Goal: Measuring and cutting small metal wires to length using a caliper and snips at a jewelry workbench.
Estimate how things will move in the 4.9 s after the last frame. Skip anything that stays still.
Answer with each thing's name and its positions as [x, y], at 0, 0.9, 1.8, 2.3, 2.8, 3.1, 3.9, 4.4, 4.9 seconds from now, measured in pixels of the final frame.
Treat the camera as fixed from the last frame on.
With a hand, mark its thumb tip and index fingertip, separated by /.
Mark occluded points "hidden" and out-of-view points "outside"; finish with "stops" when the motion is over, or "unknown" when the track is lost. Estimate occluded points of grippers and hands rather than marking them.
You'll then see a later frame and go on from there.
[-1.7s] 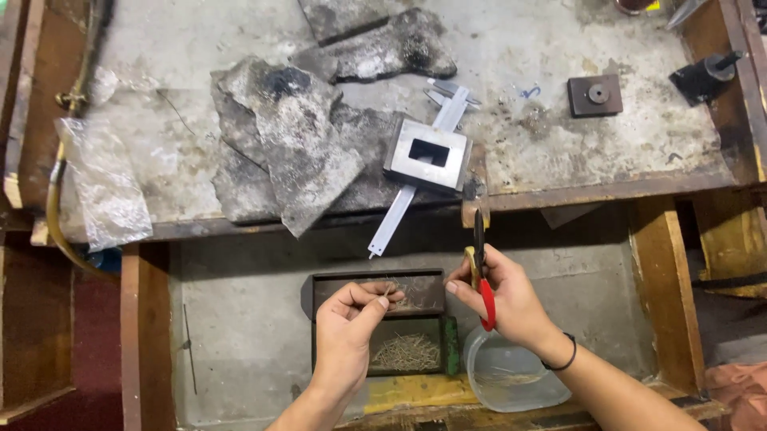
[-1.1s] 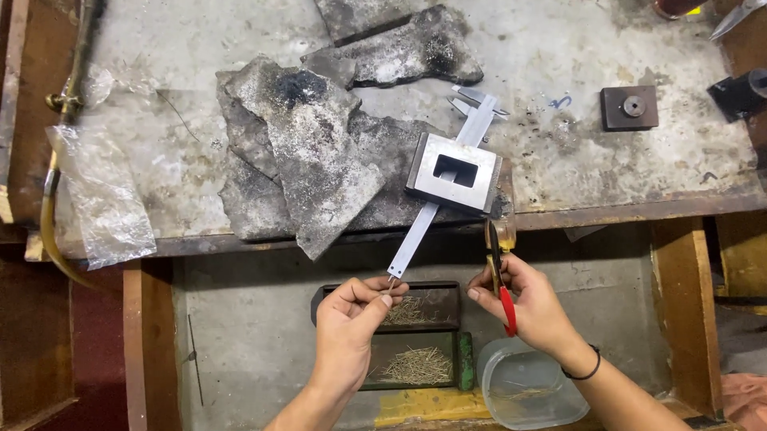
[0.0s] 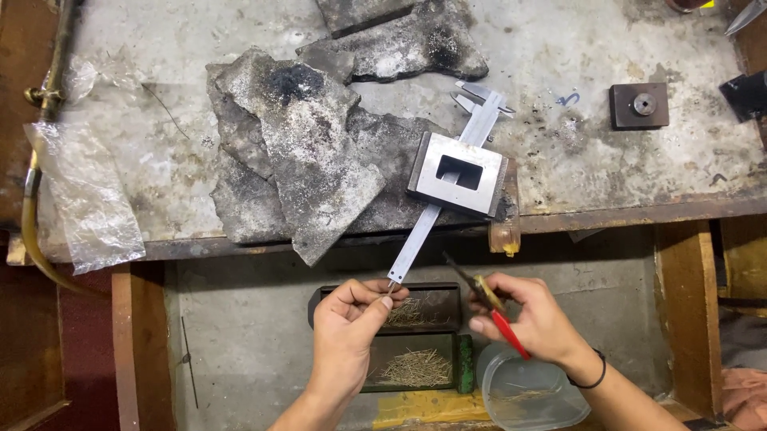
snips with red and yellow handles: [487, 303] [467, 333] [459, 323] [456, 321] [457, 334] [458, 352] [465, 358] [470, 336] [502, 312]
small bunch of thin metal wires: [391, 289] [391, 288] [391, 290] [390, 289] [396, 304] [399, 324] [403, 338] hidden hidden
left hand: [390, 299]/[384, 307] [390, 298]/[382, 307] [390, 296]/[383, 308] [390, 297]/[382, 309] [392, 310]/[386, 322] [397, 331]/[388, 343] [402, 342]/[394, 359] [397, 357]/[395, 365] [414, 383]/[416, 370]
right hand: [468, 321]/[475, 306] [456, 363]/[487, 345] [444, 351]/[463, 340] [439, 348]/[462, 336] [442, 354]/[475, 349] [448, 372]/[481, 367] [457, 376]/[500, 369] [465, 361]/[514, 354] [494, 334]/[544, 339]

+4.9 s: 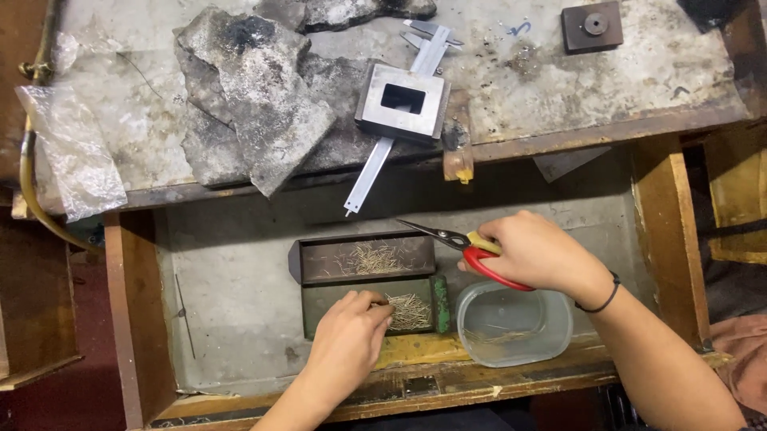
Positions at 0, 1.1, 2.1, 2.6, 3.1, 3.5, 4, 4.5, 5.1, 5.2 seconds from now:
snips with red and yellow handles: [465, 243] [476, 219] [479, 219] [479, 218] [479, 218] [479, 217] [479, 215] [482, 214] [478, 234] [472, 239]
left hand: [386, 318]/[389, 309] [515, 340]/[519, 343] [507, 340]/[516, 314] [505, 335]/[508, 332] [507, 343]/[512, 345] [505, 340]/[513, 349] [508, 334]/[510, 335] [505, 338]/[510, 342] [499, 336]/[504, 338] [459, 306]/[464, 303]
right hand: [458, 264]/[507, 265] [482, 231]/[517, 233] [488, 231]/[518, 233] [489, 231]/[520, 233] [487, 230]/[522, 232] [487, 228]/[521, 232] [489, 227]/[523, 230] [494, 227]/[523, 228] [493, 245]/[516, 242] [467, 266]/[504, 249]

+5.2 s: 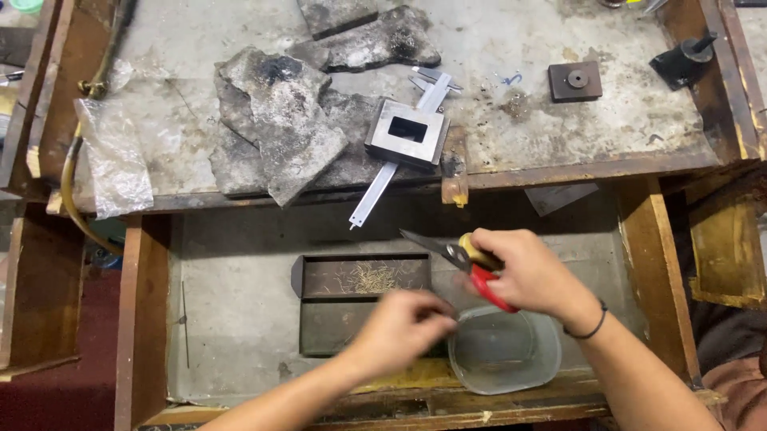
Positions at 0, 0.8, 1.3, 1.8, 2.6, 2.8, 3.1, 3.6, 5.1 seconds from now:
snips with red and yellow handles: [465, 259] [422, 325] [423, 325] [421, 324] [442, 274] [446, 273] [455, 263] stops
small bunch of thin metal wires: hidden [400, 294] [403, 290] [403, 291] [405, 293] [410, 294] [413, 292] [416, 289] [411, 284]
left hand: [451, 323]/[457, 321] [399, 296]/[406, 292] [401, 293]/[405, 286] [402, 295]/[406, 289] [405, 297]/[402, 305] [408, 298]/[406, 305] [406, 300]/[406, 303] [413, 293]/[408, 301] [406, 292]/[403, 300]
right hand: [460, 284]/[494, 269] [389, 315]/[409, 305] [394, 308]/[414, 300] [394, 303]/[412, 301] [409, 289]/[430, 284] [413, 289]/[432, 283] [420, 283]/[437, 274] stops

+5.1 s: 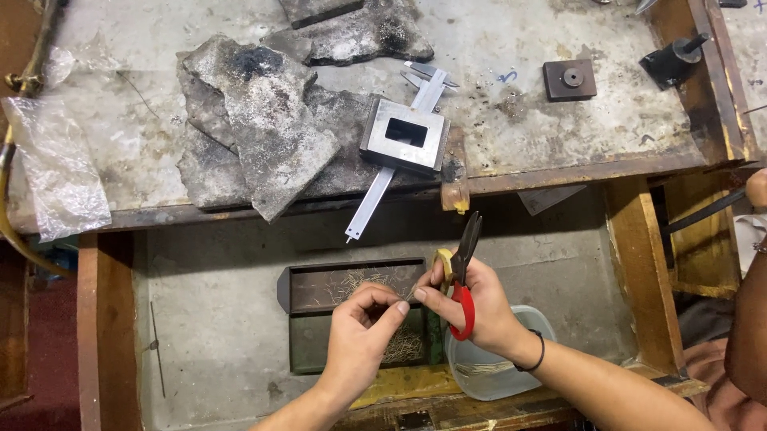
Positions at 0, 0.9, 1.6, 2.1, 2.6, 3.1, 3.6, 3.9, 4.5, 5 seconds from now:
snips with red and yellow handles: [458, 275] [455, 270] [456, 274] [442, 261] [407, 234] [428, 250] [470, 276] [477, 274] [474, 277] [448, 293]
small bunch of thin metal wires: [410, 296] [412, 301] [410, 301] [394, 292] [360, 273] [346, 258] [347, 251] stops
left hand: [405, 304]/[402, 312] [408, 307]/[405, 315] [405, 309]/[401, 313] [390, 298]/[389, 302] [359, 284]/[357, 291] [343, 268]/[339, 276] [343, 262]/[338, 272] [345, 260]/[340, 268] stops
right hand: [418, 291]/[436, 284] [417, 291]/[433, 283] [417, 292]/[437, 286] [400, 280]/[420, 272] [368, 261]/[388, 248] [401, 265]/[407, 253] [459, 284]/[482, 268] [465, 285]/[490, 273] [461, 290]/[483, 276] [433, 312]/[455, 303]

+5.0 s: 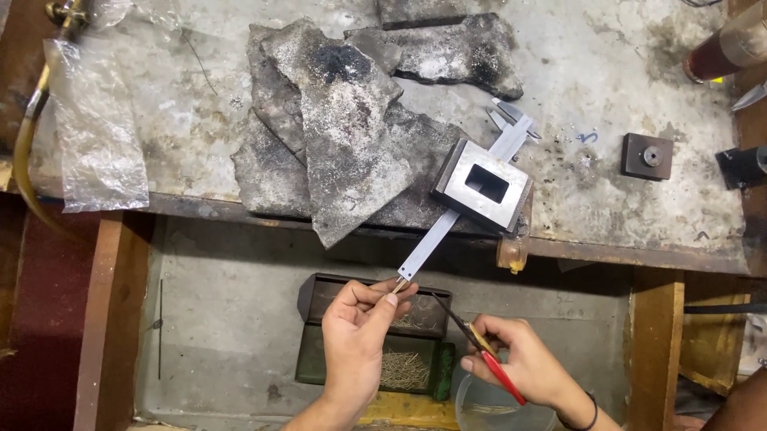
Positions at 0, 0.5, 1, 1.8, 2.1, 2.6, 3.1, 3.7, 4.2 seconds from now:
snips with red and yellow handles: [478, 344] [461, 344] [454, 339] [451, 342] [450, 354] [448, 362] [446, 354] [475, 347] [514, 340]
small bunch of thin metal wires: [399, 286] [398, 288] [396, 288] [399, 296] [398, 312] [400, 324] [386, 328] [386, 353] hidden
left hand: [392, 295]/[389, 303] [394, 296]/[390, 303] [394, 297]/[386, 304] [395, 303]/[387, 313] [394, 317]/[382, 329] [393, 331]/[382, 343] [383, 334]/[372, 346] [381, 357]/[378, 360] [382, 373]/[378, 366]
right hand: [459, 359]/[484, 355] [442, 364]/[468, 357] [434, 358]/[457, 350] [433, 359]/[464, 356] [433, 369]/[465, 366] [435, 378]/[468, 381] [434, 373]/[476, 370] [462, 370]/[513, 373] [502, 359]/[540, 367]

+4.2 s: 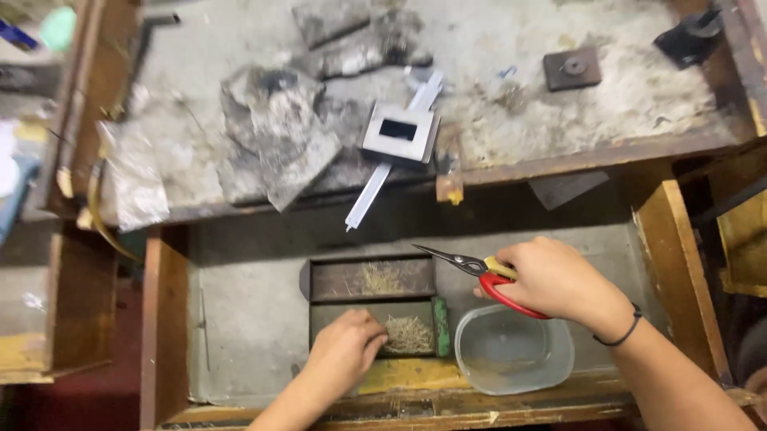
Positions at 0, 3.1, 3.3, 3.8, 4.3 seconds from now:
snips with red and yellow handles: [483, 269] [523, 234] stops
left hand: [386, 338]/[385, 335] [517, 361]/[511, 366] [514, 367]/[499, 378] [509, 373]/[499, 379] [507, 369]/[497, 373]
right hand: [474, 289]/[519, 290] [510, 257]/[551, 252] [509, 255]/[551, 251] stops

